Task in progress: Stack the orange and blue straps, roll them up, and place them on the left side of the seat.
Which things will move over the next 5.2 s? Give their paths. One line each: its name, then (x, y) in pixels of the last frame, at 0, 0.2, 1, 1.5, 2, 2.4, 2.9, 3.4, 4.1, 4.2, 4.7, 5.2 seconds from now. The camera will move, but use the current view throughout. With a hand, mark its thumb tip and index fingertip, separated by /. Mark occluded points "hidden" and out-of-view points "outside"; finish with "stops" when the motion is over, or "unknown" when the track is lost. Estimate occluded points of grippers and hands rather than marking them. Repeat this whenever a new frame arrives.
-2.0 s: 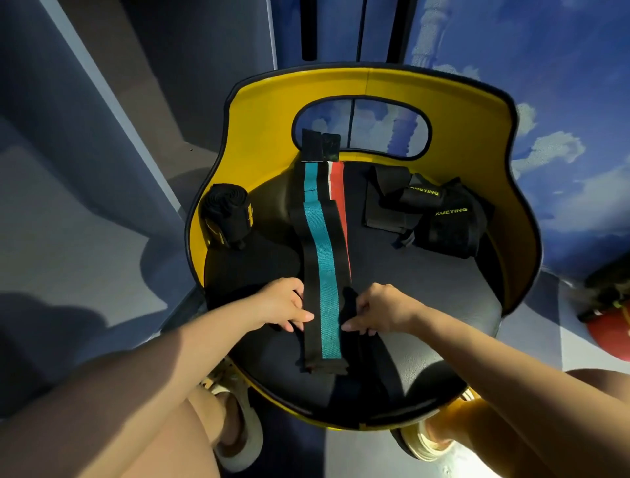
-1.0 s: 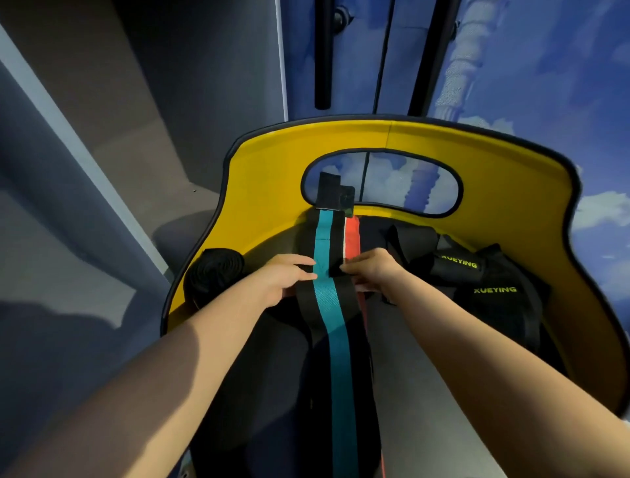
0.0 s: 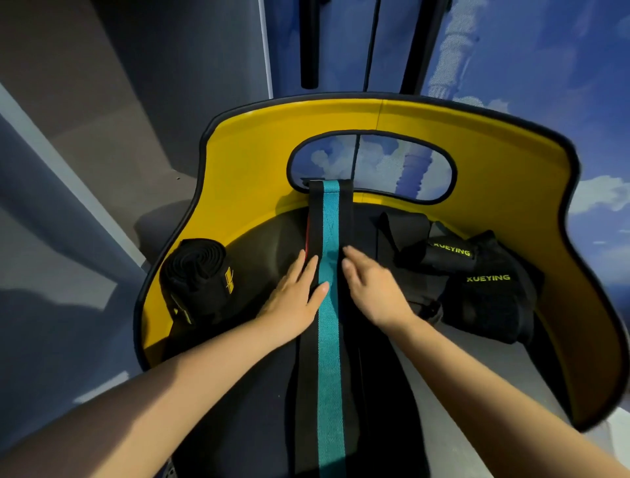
black strap with blue stripe: (329, 315) (327, 318) (326, 347) (324, 304) (326, 293) (328, 301) (329, 318) (329, 344) (334, 359) (335, 359) (336, 357) (335, 344)
orange strap with grey stripe: (307, 237) hidden hidden hidden (354, 312) (357, 325) (362, 353) (363, 380) (303, 302) (304, 301) (304, 300) outside
left hand: (328, 281)/(317, 252) (322, 287)/(308, 257) (319, 385)/(314, 335) (324, 394)/(317, 340) (325, 374)/(316, 326) (330, 380)/(317, 338) (324, 457)/(324, 436) outside outside outside outside outside
right hand: (344, 259)/(346, 241) (335, 275)/(340, 249) (334, 404)/(333, 340) (333, 332)/(331, 296) (359, 369)/(371, 335) (351, 411)/(366, 368) (357, 442)/(368, 402) outside/(370, 456) outside outside outside outside

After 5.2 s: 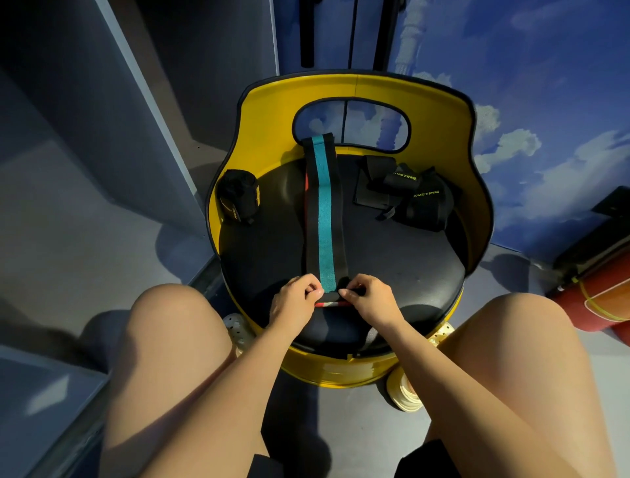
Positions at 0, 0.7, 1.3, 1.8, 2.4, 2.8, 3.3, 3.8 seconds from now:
black strap with blue stripe: (325, 217) (325, 213) (327, 212) (326, 208) stops
orange strap with grey stripe: (330, 305) (331, 298) (328, 291) (330, 283) (329, 278) stops
left hand: (319, 287)/(320, 289) (323, 292)/(322, 282) (324, 290)/(324, 280) (320, 275)/(319, 275) (325, 277)/(321, 267) (320, 283)/(319, 265) (321, 287)/(314, 262) (323, 280)/(321, 260)
right hand: (340, 288)/(346, 289) (337, 303)/(339, 287) (339, 288)/(336, 285) (340, 282)/(340, 273) (337, 280)/(334, 262) (337, 276)/(336, 268) (343, 272)/(344, 264) (344, 266)/(346, 264)

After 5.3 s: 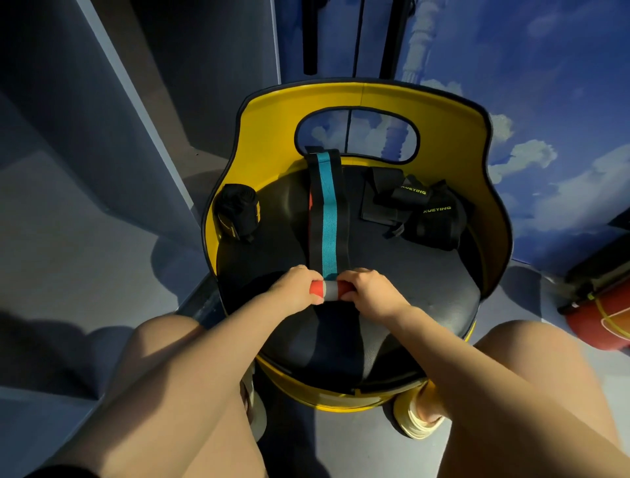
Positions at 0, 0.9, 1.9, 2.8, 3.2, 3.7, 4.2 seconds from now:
orange strap with grey stripe: (331, 290) (330, 278) (330, 268) (334, 271) (333, 266) stops
left hand: (320, 298)/(321, 275) (321, 277)/(325, 266) (325, 275)/(324, 255) (336, 276)/(335, 248) (331, 274)/(327, 248) stops
right hand: (344, 293)/(335, 278) (338, 287)/(338, 266) (339, 272)/(338, 258) (342, 269)/(336, 259) (342, 257)/(338, 257) (343, 247)/(343, 246) (343, 249)/(343, 246)

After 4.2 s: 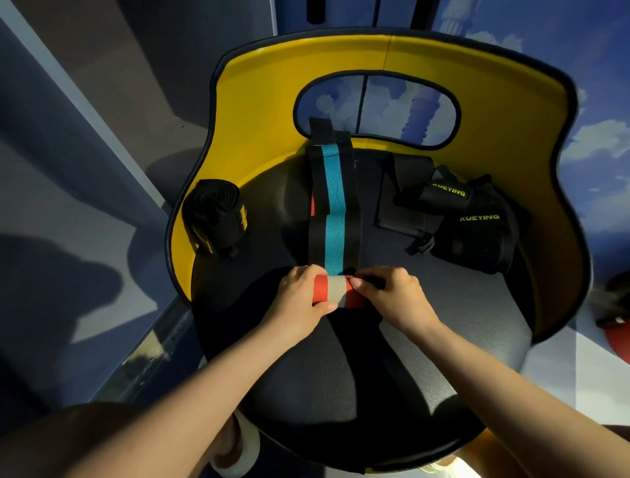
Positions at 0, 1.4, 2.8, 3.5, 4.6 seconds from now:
black strap with blue stripe: (336, 217) (341, 232) (339, 221) (336, 220) (336, 215)
orange strap with grey stripe: (337, 291) (340, 308) (345, 308) (344, 300) (340, 287)
left hand: (333, 302)/(326, 267) (329, 257)/(323, 217) (356, 313)/(351, 290) (335, 314)/(336, 272) (337, 300)/(333, 271)
right hand: (354, 274)/(353, 267) (348, 318)/(341, 298) (350, 311)/(346, 298) (355, 281)/(380, 300) (347, 287)/(349, 263)

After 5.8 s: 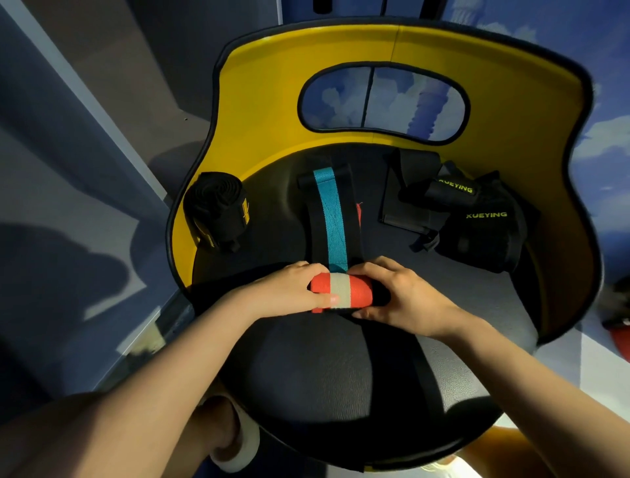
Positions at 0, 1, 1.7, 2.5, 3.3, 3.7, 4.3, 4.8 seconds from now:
black strap with blue stripe: (334, 225) (336, 236) (334, 242) (344, 248) (340, 228) (337, 243) (336, 240) (337, 237)
left hand: (338, 300)/(334, 275) (347, 304)/(337, 283) (339, 307)/(333, 271) (340, 315)/(342, 269) (337, 323)/(338, 280) (337, 324)/(338, 281) (340, 317)/(339, 279) (341, 301)/(336, 264)
right hand: (354, 316)/(341, 270) (353, 320)/(344, 272) (351, 324)/(342, 264) (361, 252)/(363, 267) (360, 207)/(356, 174) (355, 209)/(355, 191) (349, 241)/(339, 219) (353, 332)/(340, 271)

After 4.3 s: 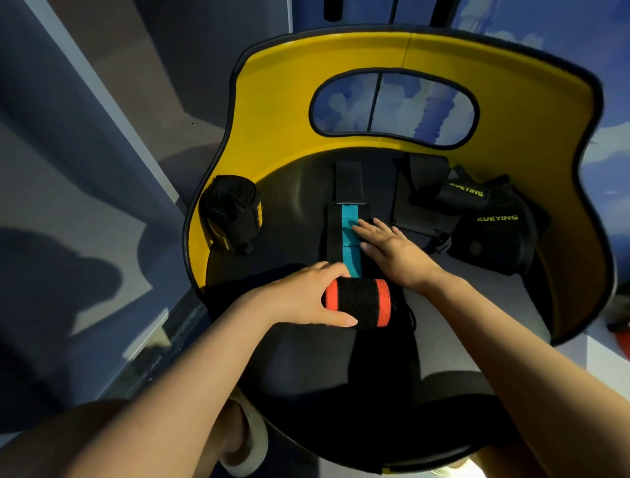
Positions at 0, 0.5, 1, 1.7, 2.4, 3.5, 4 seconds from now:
black strap with blue stripe: (350, 242) (353, 240) (354, 241) (349, 244) (350, 247) (352, 253) (361, 294)
orange strap with grey stripe: (357, 302) (355, 295) (357, 293) (358, 289) (350, 282) (357, 285) (361, 272)
left hand: (357, 318)/(354, 282) (358, 303)/(350, 266) (348, 319)/(354, 262) (353, 313)/(350, 263) (351, 310)/(346, 256) (356, 316)/(346, 266) (360, 315)/(354, 247)
right hand: (362, 244)/(352, 222) (370, 334)/(356, 273) (374, 312)/(356, 268) (369, 319)/(356, 256) (366, 312)/(356, 251) (369, 328)/(359, 253) (369, 318)/(359, 265)

